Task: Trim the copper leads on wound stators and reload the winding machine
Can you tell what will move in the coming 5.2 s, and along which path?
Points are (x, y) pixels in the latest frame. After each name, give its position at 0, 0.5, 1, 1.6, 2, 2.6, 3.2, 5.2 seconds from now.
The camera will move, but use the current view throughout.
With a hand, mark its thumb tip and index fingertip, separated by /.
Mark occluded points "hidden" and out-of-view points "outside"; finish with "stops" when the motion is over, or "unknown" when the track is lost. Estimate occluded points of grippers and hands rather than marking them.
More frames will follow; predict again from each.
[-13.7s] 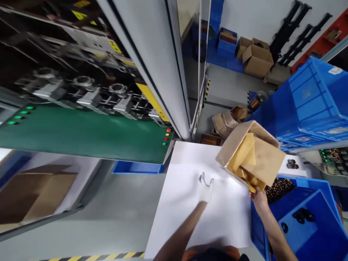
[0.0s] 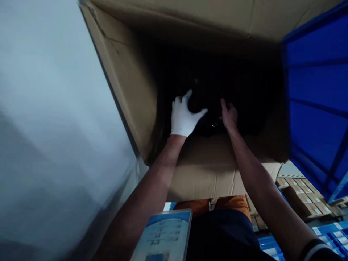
handful of black plastic rings: hidden (210, 113) (212, 106) (209, 116) (309, 195) outside outside hidden
left hand: (202, 109)/(183, 88) (206, 136)/(195, 99) (209, 131)/(202, 90) (214, 130)/(210, 100) unknown
right hand: (224, 97)/(224, 103) (222, 93)/(226, 96) (225, 87)/(219, 87) (208, 97)/(199, 96) unknown

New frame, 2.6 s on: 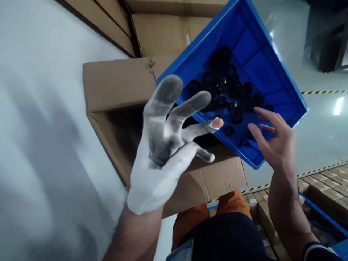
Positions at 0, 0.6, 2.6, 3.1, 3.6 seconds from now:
left hand: (195, 140)/(173, 79) (146, 166)/(139, 133) (177, 152)/(162, 143) (189, 159)/(179, 137) (191, 162)/(181, 134)
right hand: (248, 126)/(250, 110) (195, 160)/(201, 160) unknown

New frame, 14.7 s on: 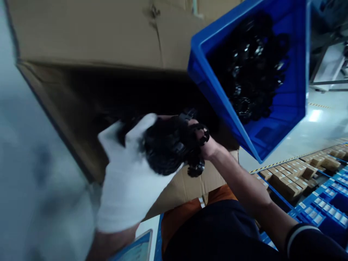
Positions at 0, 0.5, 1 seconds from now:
handful of black plastic rings: (170, 144) (312, 107) (278, 110)
right hand: (180, 118)/(170, 131) outside/(307, 86) (290, 101)/(282, 95)

